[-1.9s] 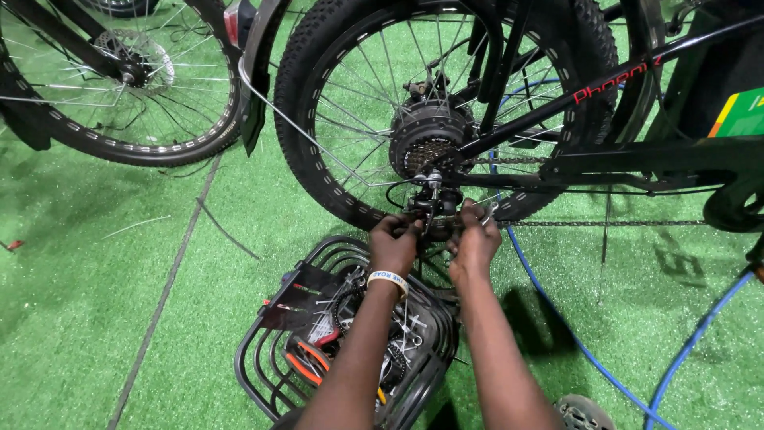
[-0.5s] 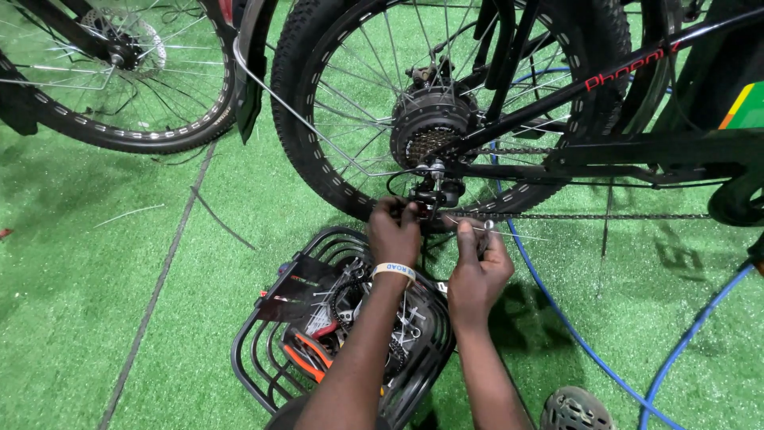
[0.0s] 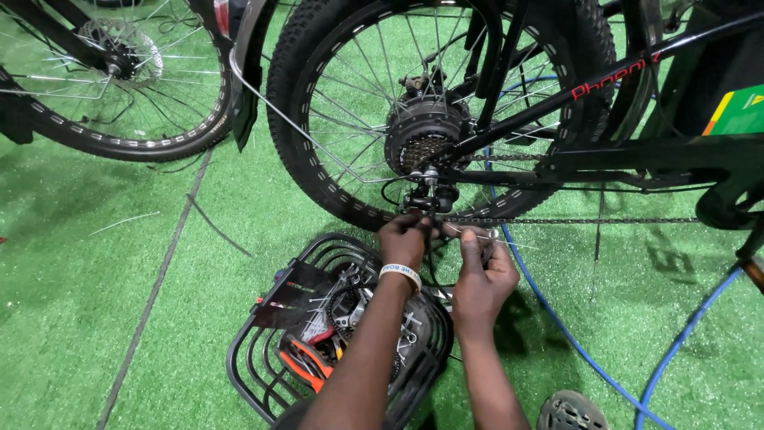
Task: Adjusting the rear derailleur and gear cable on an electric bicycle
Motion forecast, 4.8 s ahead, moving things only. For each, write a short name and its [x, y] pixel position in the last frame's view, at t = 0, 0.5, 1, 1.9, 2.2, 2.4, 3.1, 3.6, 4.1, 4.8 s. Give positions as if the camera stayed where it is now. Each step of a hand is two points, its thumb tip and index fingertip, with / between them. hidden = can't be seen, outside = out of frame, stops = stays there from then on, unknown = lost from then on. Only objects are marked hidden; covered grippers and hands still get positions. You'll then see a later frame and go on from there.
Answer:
silver ring wrench: [486, 251] [506, 239] [494, 239] [483, 238] [485, 238] [486, 238] [474, 235] [497, 238] [494, 244] [491, 225]
thin steel gear cable: [474, 234] [488, 221] [480, 225] [472, 225] [474, 225] [474, 225] [458, 219] [477, 221] [476, 224] [414, 198]
left hand: [427, 220]/[422, 218] [423, 215]/[424, 217] [419, 212]/[425, 217] [424, 208]/[434, 216] [425, 212]/[425, 212] [417, 216]/[416, 213] [422, 224]/[431, 203] [423, 230]/[426, 220] [435, 219]/[435, 209] [401, 188]/[409, 183]
right hand: [466, 233]/[458, 229] [487, 223]/[483, 221] [478, 222]/[475, 226] [480, 221]/[465, 225] [483, 219]/[469, 222] [484, 219]/[468, 223] [463, 216]/[451, 226] [493, 218]/[478, 219] [496, 222]/[480, 225] [467, 229]/[477, 221]

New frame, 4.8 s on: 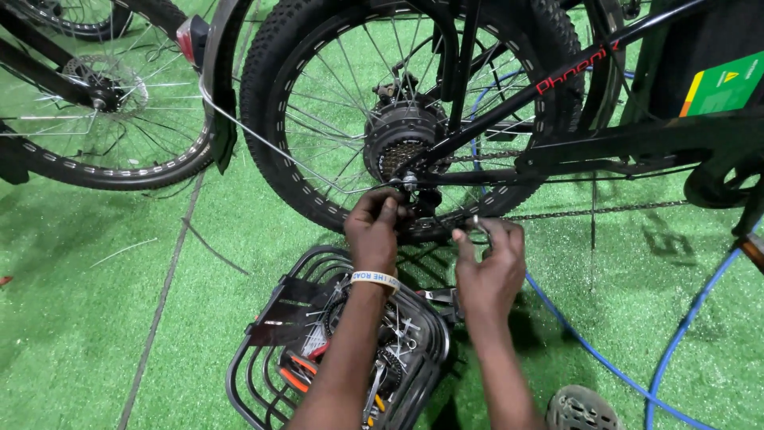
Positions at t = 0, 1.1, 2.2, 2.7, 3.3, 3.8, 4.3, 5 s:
silver ring wrench: [480, 229] [412, 250] [429, 256] [430, 277] [426, 280] [416, 262] [429, 260] [458, 238]
thin steel gear cable: [401, 209] [388, 220] [381, 213] [381, 219] [374, 221] stops
left hand: [388, 200]/[395, 195] [373, 195]/[383, 191] [368, 198]/[380, 194] [364, 192]/[376, 188] [353, 195]/[366, 192] [352, 196]/[365, 194] [352, 198]/[363, 195] [348, 197]/[359, 194]
right hand: [456, 235]/[466, 226] [413, 250]/[409, 243] [434, 230]/[428, 239] [438, 233]/[428, 243] [420, 251]/[418, 240] [415, 239]/[410, 233] [419, 239]/[418, 238] [479, 221]/[459, 224]

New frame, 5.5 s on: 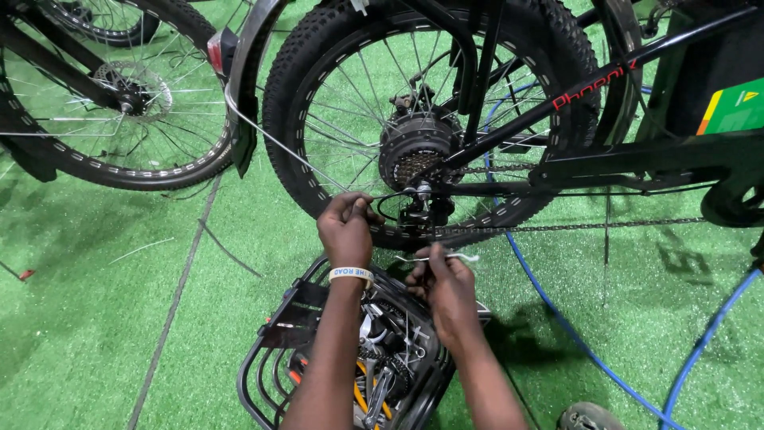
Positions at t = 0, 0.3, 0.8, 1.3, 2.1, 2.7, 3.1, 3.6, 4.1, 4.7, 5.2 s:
silver ring wrench: [437, 257] [453, 254] [427, 262] [444, 237] [451, 252] [440, 257] [461, 237] [448, 252] [401, 264] [470, 252] [432, 262]
right hand: [443, 246]/[423, 253] [449, 243]/[432, 242] [419, 247]/[412, 240] [465, 229]/[452, 231] [452, 240]/[435, 241] [432, 247]/[420, 247] [471, 228]/[451, 231] [439, 241]/[425, 247] [402, 253]/[400, 242] [480, 240]/[461, 248] [422, 249]/[414, 247]

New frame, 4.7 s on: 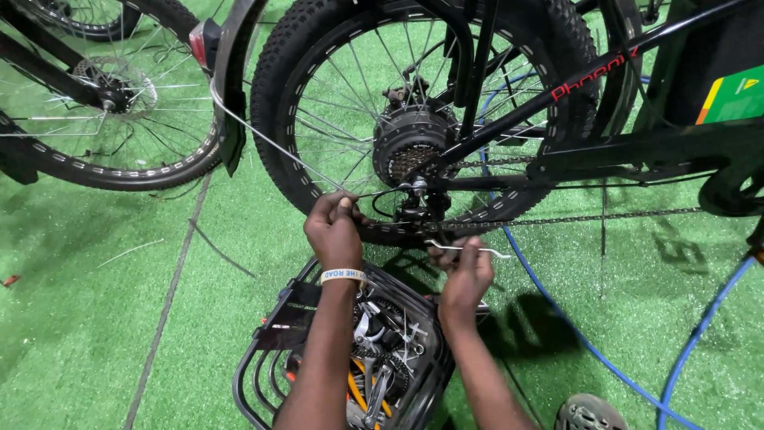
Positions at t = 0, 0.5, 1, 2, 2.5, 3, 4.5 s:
silver ring wrench: [468, 248] [431, 259] [423, 242] [418, 243] [420, 247] [420, 248] [440, 252]
right hand: [477, 236]/[459, 245] [420, 246]/[412, 244] [419, 237]/[412, 237] [421, 227]/[413, 229] [421, 228]/[410, 230] [421, 230]/[412, 230] [434, 245]/[426, 241]

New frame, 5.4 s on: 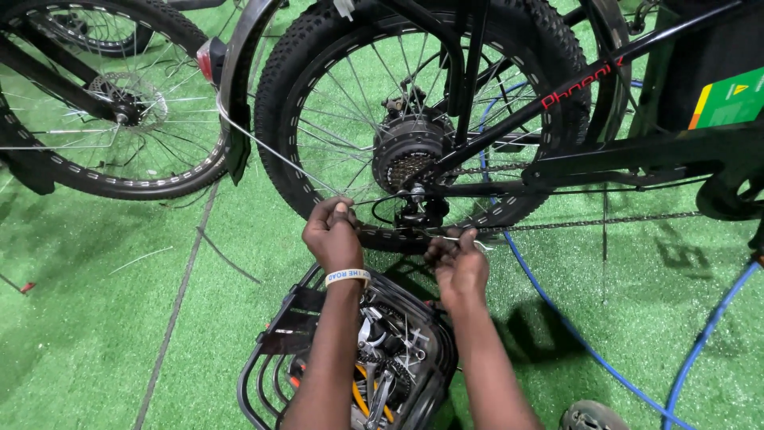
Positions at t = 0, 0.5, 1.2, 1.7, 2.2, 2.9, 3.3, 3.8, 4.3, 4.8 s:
silver ring wrench: [456, 240] [440, 255] [430, 264] [454, 239] [436, 262] [465, 247] [430, 260] [456, 234] [436, 263] [434, 258]
left hand: [339, 205]/[349, 200] [335, 205]/[345, 200] [335, 205]/[345, 200] [335, 207]/[344, 201] [334, 208]/[344, 203] [330, 210]/[339, 204] stops
right hand: [478, 233]/[455, 234] [433, 245]/[421, 250] [446, 243]/[427, 246] [471, 234]/[454, 237] [427, 250]/[419, 249] [475, 237]/[458, 243] [422, 249]/[414, 247] [466, 226]/[448, 234] [432, 249]/[416, 254] [422, 245]/[409, 255]

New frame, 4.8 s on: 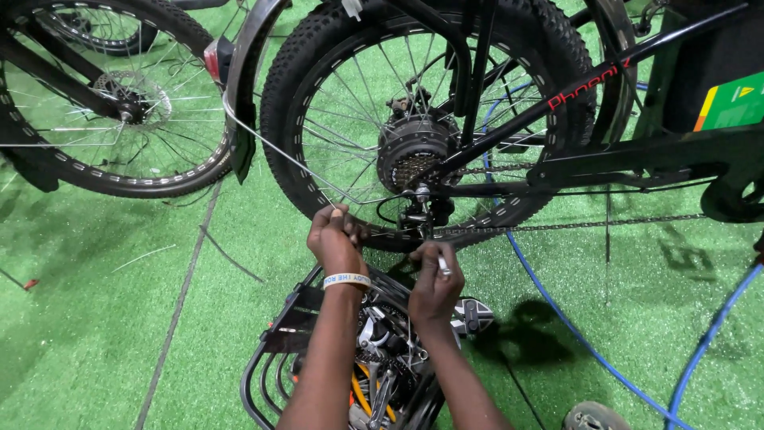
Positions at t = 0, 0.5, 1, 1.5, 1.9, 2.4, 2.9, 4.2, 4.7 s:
silver ring wrench: [439, 259] [462, 230] [446, 260] [446, 261] [448, 260] [453, 252] [466, 244] [454, 256] [436, 263]
thin steel gear cable: [376, 234] [378, 236] [405, 235] hidden hidden hidden hidden hidden hidden
left hand: [333, 211]/[341, 207] [332, 211]/[342, 208] [383, 222]/[391, 216] [394, 237]/[397, 230] [396, 241]/[397, 232] [407, 250]/[403, 239] [402, 244]/[401, 235] [403, 248]/[401, 241] [410, 241]/[413, 240]
right hand: [428, 246]/[414, 256] [480, 226]/[466, 230] [438, 249]/[425, 258] [441, 245]/[427, 255] [439, 246]/[428, 253] [442, 241]/[437, 243] [467, 233]/[448, 241] [461, 248]/[435, 250] [431, 255]/[420, 252]

